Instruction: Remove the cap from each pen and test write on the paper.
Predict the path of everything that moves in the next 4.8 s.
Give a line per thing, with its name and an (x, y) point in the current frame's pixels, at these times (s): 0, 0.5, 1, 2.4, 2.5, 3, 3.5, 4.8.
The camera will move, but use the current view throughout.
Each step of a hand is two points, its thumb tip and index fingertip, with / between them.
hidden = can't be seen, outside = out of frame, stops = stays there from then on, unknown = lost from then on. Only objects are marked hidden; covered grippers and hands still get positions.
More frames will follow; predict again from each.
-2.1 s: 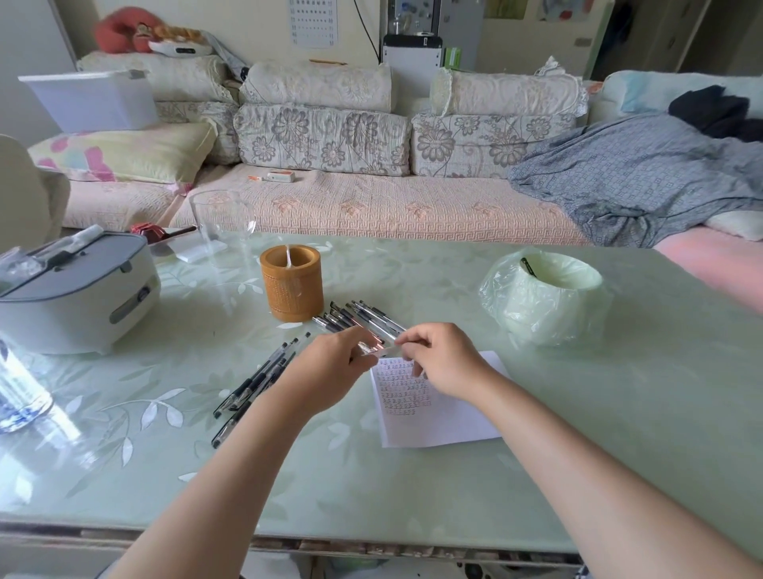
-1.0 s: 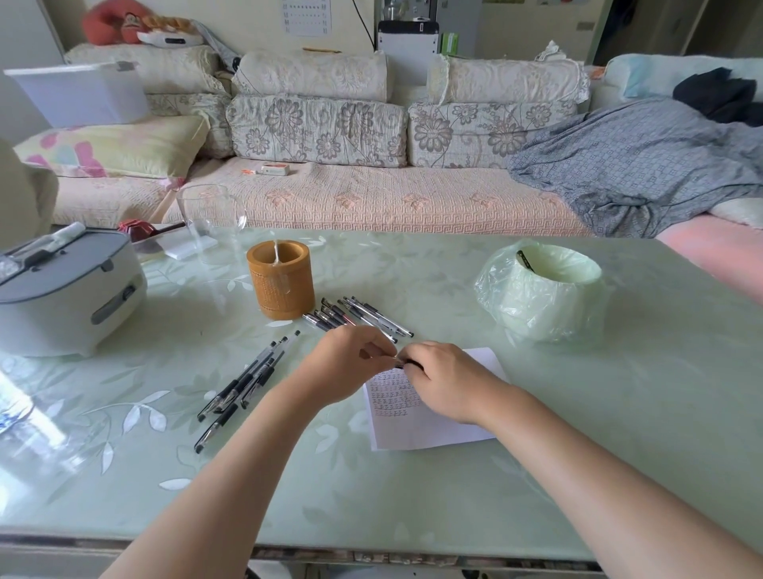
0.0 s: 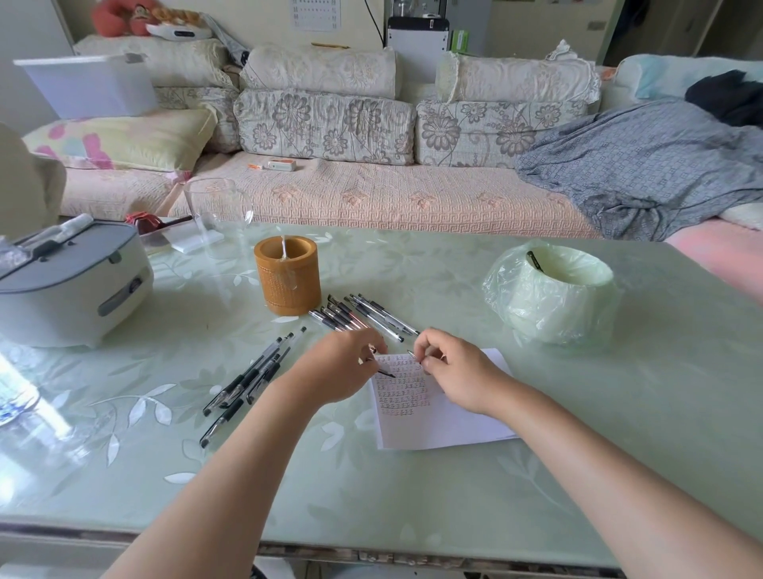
black gel pen: (429, 352) (446, 342) (458, 372) (465, 391) (467, 390) (467, 384) (465, 391) (469, 367)
left hand: (375, 359)/(385, 352) (386, 380)/(378, 371) (410, 392)/(400, 371) (417, 399)/(403, 375) (417, 399)/(403, 374) (417, 398)/(402, 373) (417, 399)/(402, 374) (376, 383)/(378, 372)
right hand: (429, 358)/(417, 358) (419, 358)/(406, 363) (423, 400)/(421, 395) (424, 408)/(438, 404) (424, 406)/(437, 404) (425, 404)/(436, 401) (424, 409)/(435, 406) (432, 373)/(416, 366)

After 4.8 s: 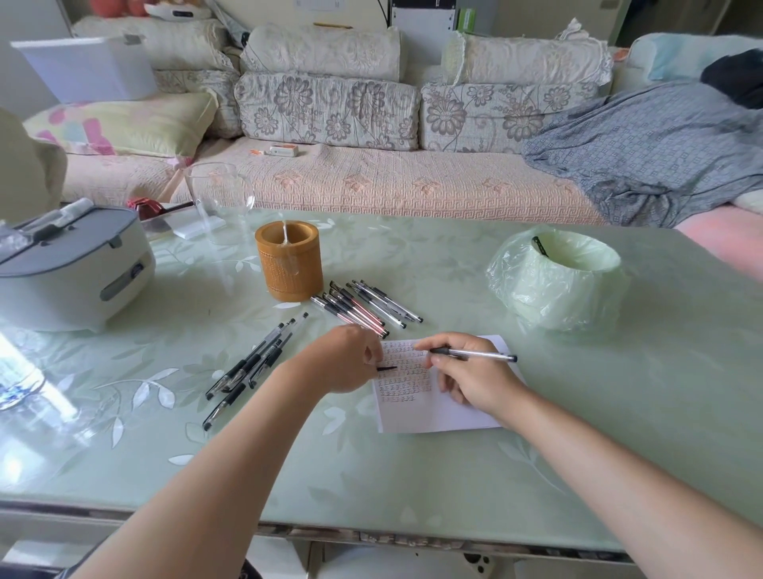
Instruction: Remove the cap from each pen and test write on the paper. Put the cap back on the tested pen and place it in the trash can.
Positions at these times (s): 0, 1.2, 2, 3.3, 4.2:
black gel pen: (471, 353) (430, 345) (439, 364) (558, 216) hidden
clear pen cap with black clip: (384, 368) (404, 349) (423, 366) (564, 182) hidden
left hand: (377, 369)/(380, 358) (403, 340)/(406, 336) (421, 369)/(418, 382) (465, 363)/(456, 338) (459, 355)/(454, 326)
right hand: (434, 359)/(418, 351) (438, 343)/(421, 342) (416, 380)/(434, 373) (557, 211)/(557, 203) (509, 237)/(498, 237)

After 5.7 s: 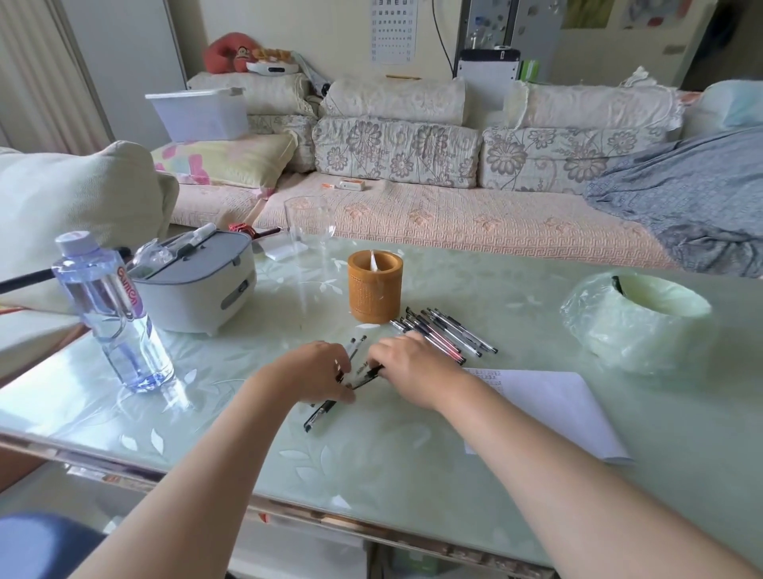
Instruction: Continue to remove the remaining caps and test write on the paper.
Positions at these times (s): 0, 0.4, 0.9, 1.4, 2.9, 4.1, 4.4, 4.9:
black gel pen: (364, 380) (421, 362) (475, 368) (487, 372) (554, 405) (555, 414) stops
clear pen cap with black clip: hidden (407, 364) (459, 365) (466, 373) (478, 396) stops
left hand: (353, 394)/(351, 368) (405, 370)/(406, 358) (461, 372)/(463, 366) (464, 373)/(463, 366) (493, 408)/(482, 384) stops
right hand: (381, 365)/(372, 361) (424, 365)/(408, 356) (472, 366)/(471, 373) (482, 373)/(472, 372) (510, 416)/(524, 416) (510, 424)/(523, 422) stops

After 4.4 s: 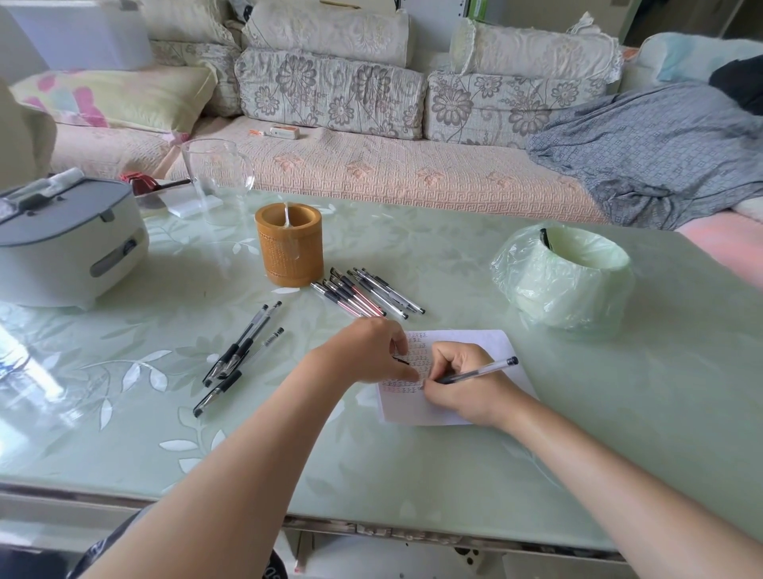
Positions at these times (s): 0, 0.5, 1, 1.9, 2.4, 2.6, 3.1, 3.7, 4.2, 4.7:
black gel pen: (473, 372) (475, 375) (473, 375) (453, 345) (439, 331) (434, 334) (437, 364) (408, 332) (414, 284) (405, 295)
black gel pen: (237, 372) (237, 372) (237, 372) (237, 372) (237, 372) (237, 372) (237, 372) (237, 372) (212, 367) (330, 325)
clear pen cap with black clip: (402, 361) (401, 360) (401, 361) (397, 345) (399, 336) (409, 341) (418, 369) (385, 327) (398, 272) (392, 285)
clear pen cap with black clip: (204, 405) (204, 405) (204, 405) (204, 405) (204, 405) (204, 405) (204, 405) (204, 405) (208, 375) (272, 378)
left hand: (418, 374)/(403, 349) (419, 374)/(404, 349) (419, 375)/(403, 350) (383, 335)/(388, 339) (389, 326)/(391, 335) (398, 334)/(400, 346) (422, 361)/(415, 371) (369, 314)/(369, 319) (270, 332)/(284, 318) (325, 318)/(334, 319)
right hand: (428, 386)/(441, 384) (429, 389)/(441, 387) (431, 391)/(446, 385) (448, 324)/(432, 307) (433, 328)/(420, 324) (427, 334)/(415, 332) (400, 370)/(457, 371) (426, 342)/(415, 334) (431, 300)/(427, 288) (438, 310)/(412, 285)

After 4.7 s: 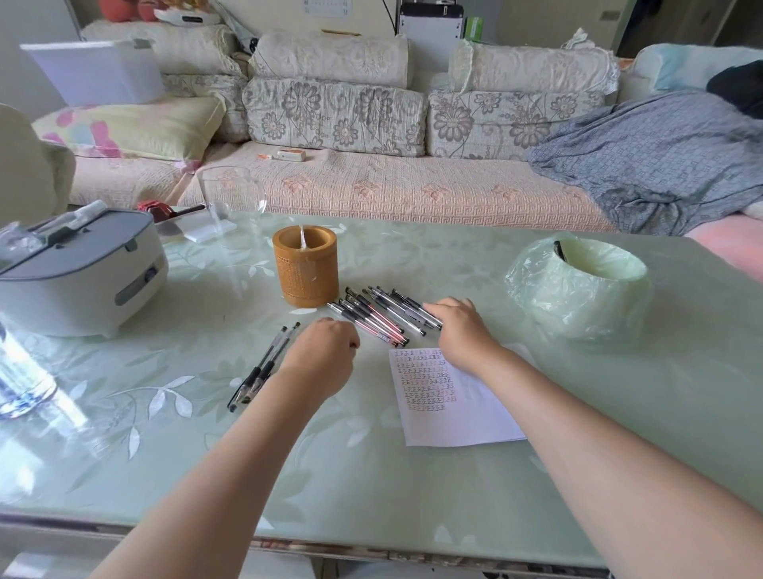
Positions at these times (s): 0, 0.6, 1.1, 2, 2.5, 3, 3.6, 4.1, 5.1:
black gel pen: (423, 312) (441, 315) stops
black gel pen: (354, 346) (396, 361) (471, 313) (467, 340) (465, 340) (474, 354) (504, 348) (514, 376) (518, 385)
clear pen cap with black clip: (297, 402) (396, 404) (424, 342) (426, 337) (423, 339) (420, 364) (425, 376) stops
left hand: (345, 338)/(354, 338) (371, 293)/(373, 289) (424, 353)/(421, 345) (425, 350)/(426, 332) (419, 346)/(424, 350) (408, 361)/(410, 356) (416, 378)/(416, 369) (443, 390)/(432, 369) (446, 390)/(431, 368)
right hand: (456, 326)/(428, 301) (379, 352)/(374, 366) (431, 325)/(433, 331) (433, 344)/(436, 356) (432, 340)/(433, 354) (459, 354)/(442, 344) (459, 358)/(443, 368) (456, 396)/(461, 392) (454, 397)/(471, 396)

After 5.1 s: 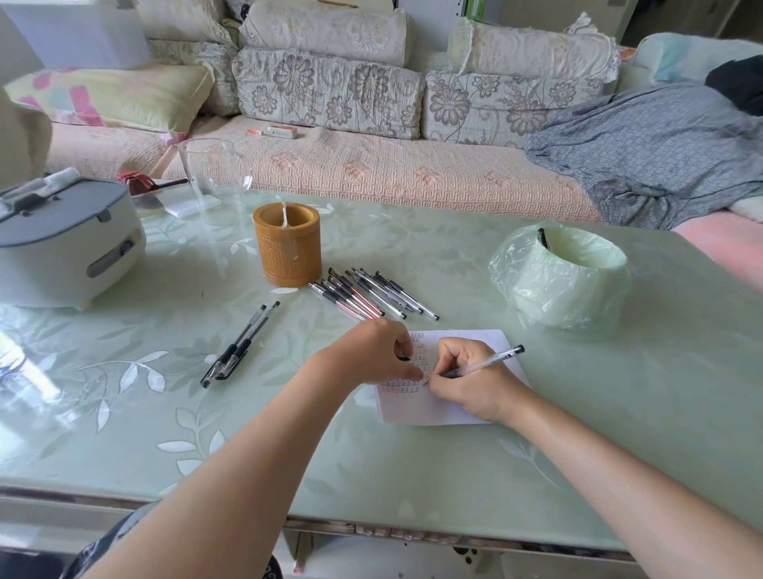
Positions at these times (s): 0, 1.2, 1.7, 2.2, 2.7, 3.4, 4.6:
black gel pen: (479, 365) (479, 370) (478, 372) (482, 353) (470, 333) (439, 330) (430, 369)
clear pen cap with black clip: (403, 358) (403, 358) (403, 358) (400, 358) (401, 349) (402, 338) (413, 373)
left hand: (422, 372)/(409, 350) (422, 372)/(409, 352) (422, 373)/(409, 352) (408, 369)/(406, 351) (387, 342)/(393, 343) (389, 327)/(393, 337) (416, 371)/(415, 380)
right hand: (428, 379)/(445, 379) (434, 387)/(445, 384) (432, 389)/(444, 387) (435, 361)/(443, 360) (453, 317)/(435, 299) (437, 333)/(426, 327) (401, 382)/(442, 375)

